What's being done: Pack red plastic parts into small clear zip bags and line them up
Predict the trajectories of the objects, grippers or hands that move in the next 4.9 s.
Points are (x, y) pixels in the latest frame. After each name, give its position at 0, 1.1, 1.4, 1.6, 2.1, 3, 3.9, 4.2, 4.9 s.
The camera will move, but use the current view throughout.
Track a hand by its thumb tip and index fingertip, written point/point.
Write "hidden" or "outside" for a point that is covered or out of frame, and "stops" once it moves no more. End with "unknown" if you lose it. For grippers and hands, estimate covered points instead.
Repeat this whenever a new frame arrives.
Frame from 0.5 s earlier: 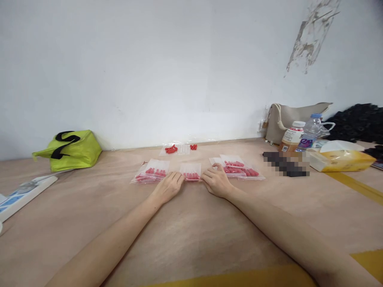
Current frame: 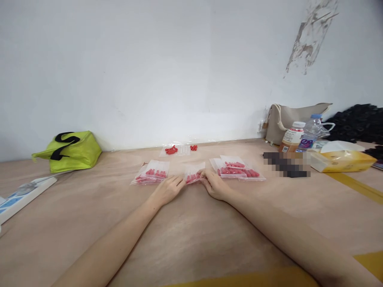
clear zip bag of red parts: (194, 174) (215, 165) stops
clear zip bag of red parts: (157, 170) (171, 169) (189, 171) (191, 173) (190, 173) (190, 174) stops
left hand: (182, 184)/(183, 186) (183, 181)/(187, 179) (202, 181)/(205, 176) (192, 186)/(193, 177) (185, 184)/(188, 183) (191, 182)/(192, 184) (194, 183)/(194, 184) stops
right hand: (204, 180)/(201, 180) (209, 175)/(210, 176) (205, 181)/(202, 178) (206, 181)/(203, 181) (203, 178)/(204, 182) (201, 179)/(201, 181) (198, 179)/(201, 183) stops

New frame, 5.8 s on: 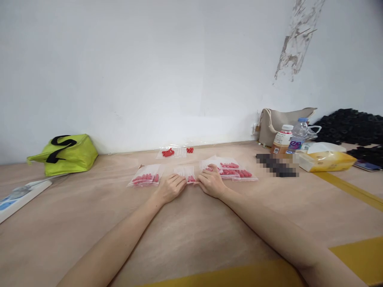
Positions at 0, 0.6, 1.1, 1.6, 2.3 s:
clear zip bag of red parts: (186, 175) (193, 174) (195, 170) (205, 169) (206, 168)
clear zip bag of red parts: (149, 175) (149, 175) (149, 175) (149, 175) (158, 175)
left hand: (185, 183)/(186, 184) (163, 180)/(169, 181) (171, 181)/(171, 182) (150, 171)/(148, 168) (158, 181)/(159, 175)
right hand: (196, 180)/(200, 182) (206, 174)/(209, 177) (205, 175)/(201, 175) (202, 178)/(203, 171) (200, 181)/(199, 179)

